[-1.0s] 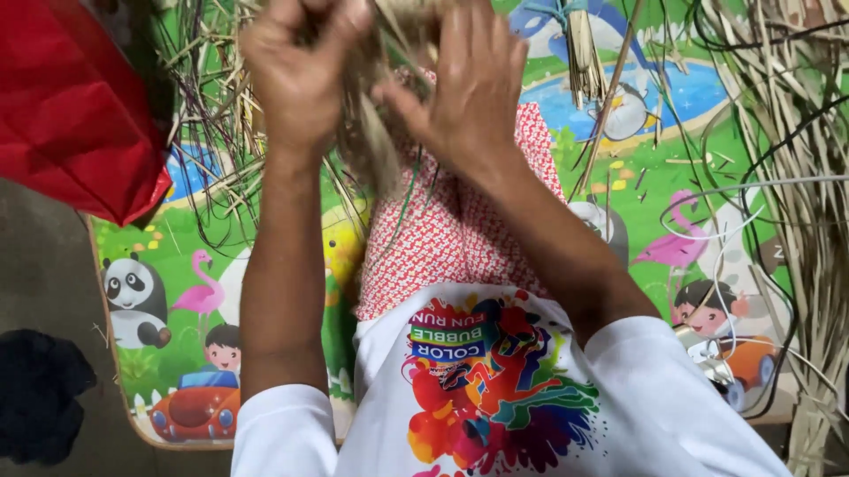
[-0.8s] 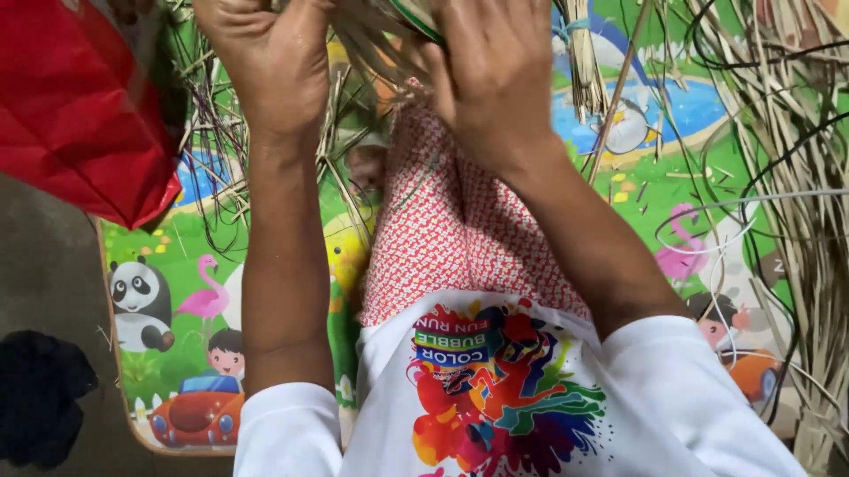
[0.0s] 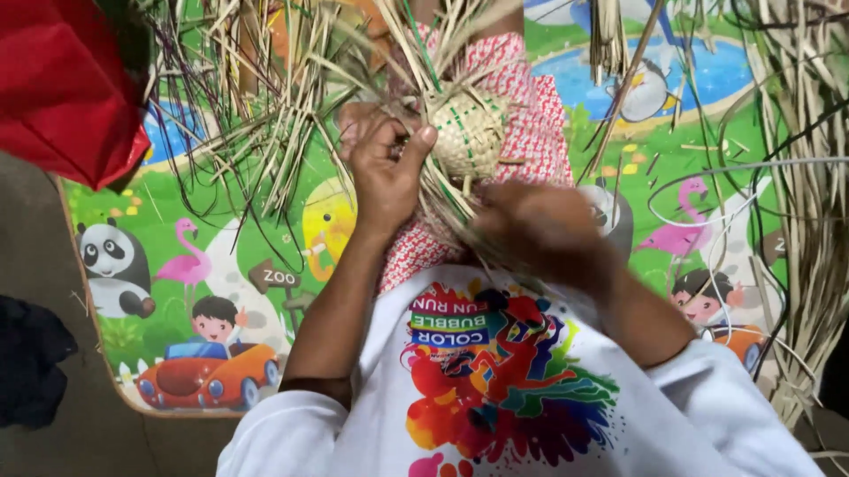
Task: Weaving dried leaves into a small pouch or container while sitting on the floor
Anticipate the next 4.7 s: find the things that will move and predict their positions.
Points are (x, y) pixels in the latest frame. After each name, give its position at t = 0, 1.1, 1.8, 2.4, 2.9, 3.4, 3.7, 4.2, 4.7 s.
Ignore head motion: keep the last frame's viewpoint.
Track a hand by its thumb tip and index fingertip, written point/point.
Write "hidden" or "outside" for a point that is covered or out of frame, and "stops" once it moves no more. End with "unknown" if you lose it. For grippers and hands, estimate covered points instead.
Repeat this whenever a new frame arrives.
partly woven leaf pouch with green stripes: (462, 131) (452, 132) (450, 127) (434, 138) (432, 134) (428, 137) (430, 136) (442, 124) (446, 133)
left hand: (434, 126)/(426, 141) (415, 154)/(423, 155) (411, 126)/(410, 141) (374, 177)/(366, 196) (399, 152)/(394, 149) (398, 164)/(397, 153) (398, 164)/(398, 160) (405, 157)/(411, 163) (405, 167)/(414, 164)
right hand: (489, 210)/(500, 200) (502, 96)/(507, 68) (356, 258)/(372, 255) (411, 188)/(432, 96) (411, 181)/(430, 95) (410, 179)/(425, 96) (412, 180)/(426, 97) (404, 173)/(406, 164) (420, 189)/(421, 189)

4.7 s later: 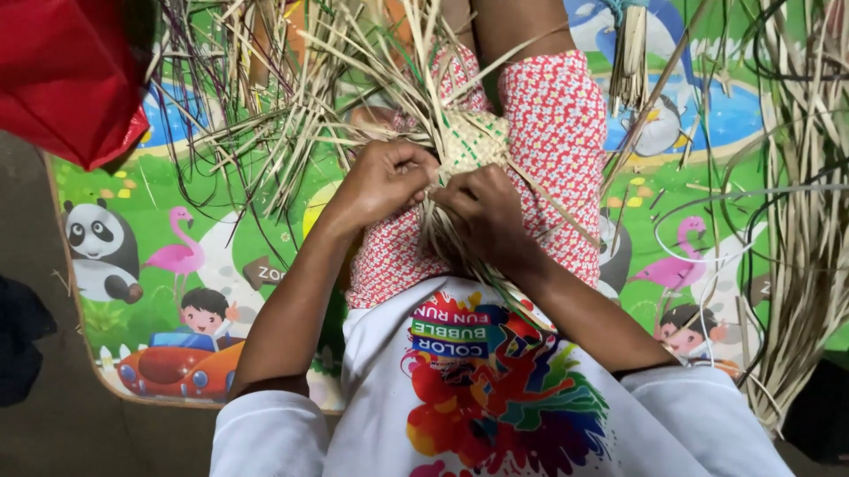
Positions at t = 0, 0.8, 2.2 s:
right hand: (437, 198)/(437, 198) (448, 182)/(448, 182) (447, 169)/(448, 172)

